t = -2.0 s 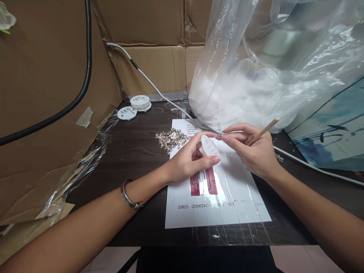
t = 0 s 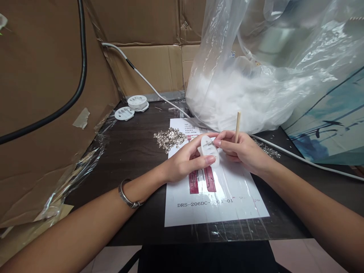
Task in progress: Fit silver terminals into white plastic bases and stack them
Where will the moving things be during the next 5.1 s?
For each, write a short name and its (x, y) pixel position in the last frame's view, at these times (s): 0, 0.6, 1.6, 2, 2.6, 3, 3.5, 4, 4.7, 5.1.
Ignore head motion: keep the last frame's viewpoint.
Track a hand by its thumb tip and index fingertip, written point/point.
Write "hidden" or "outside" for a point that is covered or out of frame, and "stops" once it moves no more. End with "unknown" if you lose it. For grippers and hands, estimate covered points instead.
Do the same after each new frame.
round white plastic base: (209, 151) (209, 154) (209, 156) (207, 154) (203, 152) (200, 153) (201, 156) (201, 154) stops
thin wooden stick: (237, 133) (235, 134) (237, 134) (240, 133) (241, 139) (232, 145) (230, 148) (232, 144) stops
left hand: (216, 160)/(223, 136) (215, 164)/(224, 134) (212, 168)/(224, 136) (212, 161)/(222, 135) (215, 157)/(218, 136) (214, 147)/(216, 146) (213, 153)/(214, 152) (202, 132)/(214, 145) (193, 125)/(210, 145) (191, 124)/(211, 143)
right hand: (212, 143)/(220, 146) (212, 144)/(219, 149) (215, 150)/(223, 151) (213, 149)/(220, 150) (212, 148)/(217, 148) (221, 142)/(225, 154) (218, 149)/(226, 159) (219, 142)/(221, 154) stops

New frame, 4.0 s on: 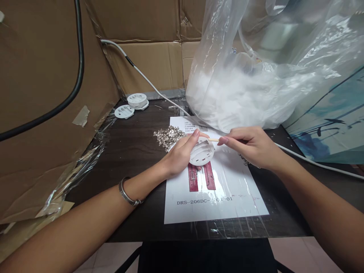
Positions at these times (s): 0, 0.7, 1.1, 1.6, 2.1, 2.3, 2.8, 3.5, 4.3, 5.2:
left hand: (202, 130)/(213, 143) (193, 123)/(210, 143) (190, 121)/(211, 141) (210, 140)/(211, 151) (210, 140)/(211, 150) (206, 134)/(209, 149) (207, 141)/(210, 152) (214, 151)/(216, 152) (215, 152)/(215, 154) (213, 151)/(215, 156)
right hand: (219, 140)/(221, 152) (216, 142)/(220, 154) (217, 141)/(222, 153) (215, 148)/(218, 155) (215, 146)/(219, 155) (217, 144)/(221, 154) (218, 147)/(223, 156) (218, 143)/(224, 154) (218, 149)/(226, 158) (215, 151)/(222, 157)

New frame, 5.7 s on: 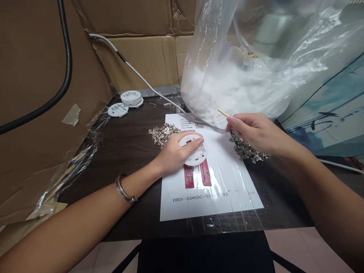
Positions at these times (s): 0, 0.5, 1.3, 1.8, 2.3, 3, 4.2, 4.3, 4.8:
thin wooden stick: (235, 121) (234, 127) (231, 135) (232, 132) (223, 139) (229, 135) (260, 122) (260, 122) (240, 132)

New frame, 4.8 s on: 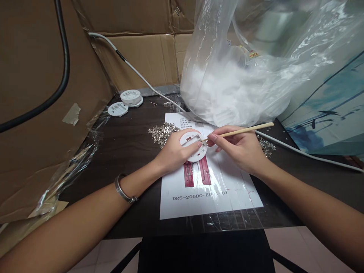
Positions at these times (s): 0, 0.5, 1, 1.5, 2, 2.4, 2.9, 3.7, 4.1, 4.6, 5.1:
thin wooden stick: (239, 131) (237, 133) (232, 135) (234, 130) (233, 133) (230, 134) (231, 133) (233, 130) stops
right hand: (208, 138)/(207, 142) (208, 139)/(205, 143) (205, 139)/(202, 143) (207, 136)/(203, 145) (205, 139)/(201, 146) (204, 140)/(199, 143) (204, 137)/(202, 145) (206, 132)/(202, 136) (206, 131)/(201, 136) (205, 132)/(200, 143) (205, 134)/(204, 148)

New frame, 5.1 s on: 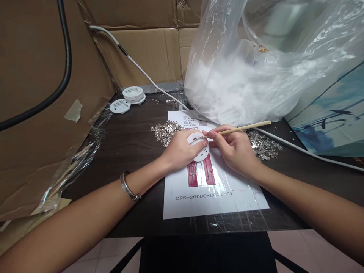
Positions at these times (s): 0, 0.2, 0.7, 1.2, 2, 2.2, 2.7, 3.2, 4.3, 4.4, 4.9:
thin wooden stick: (238, 129) (237, 130) (238, 131) (238, 129) (237, 129) (239, 130) (239, 127) (237, 131) (246, 129) (249, 129) (252, 132)
right hand: (210, 133)/(208, 146) (209, 134)/(206, 145) (209, 135)/(206, 147) (210, 134)/(208, 147) (209, 134)/(206, 146) (210, 135)/(207, 147) (211, 131)/(209, 145) (209, 136)/(207, 145) (216, 129)/(211, 135) (217, 130)/(211, 137) (219, 131)/(210, 139)

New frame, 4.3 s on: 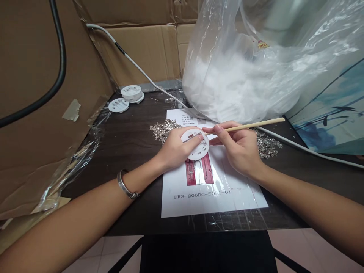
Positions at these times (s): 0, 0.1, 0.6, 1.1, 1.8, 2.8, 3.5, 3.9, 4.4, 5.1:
thin wooden stick: (245, 127) (247, 127) (250, 130) (248, 128) (241, 127) (234, 126) (238, 125) (241, 125) (240, 125) (238, 127)
right hand: (214, 127)/(209, 134) (215, 128)/(209, 135) (216, 130)/(208, 137) (214, 130)/(208, 137) (212, 132)/(209, 147) (207, 132)/(205, 143) (211, 130)/(206, 139) (211, 128)/(211, 148) (212, 129)/(208, 141) (210, 130)/(205, 144)

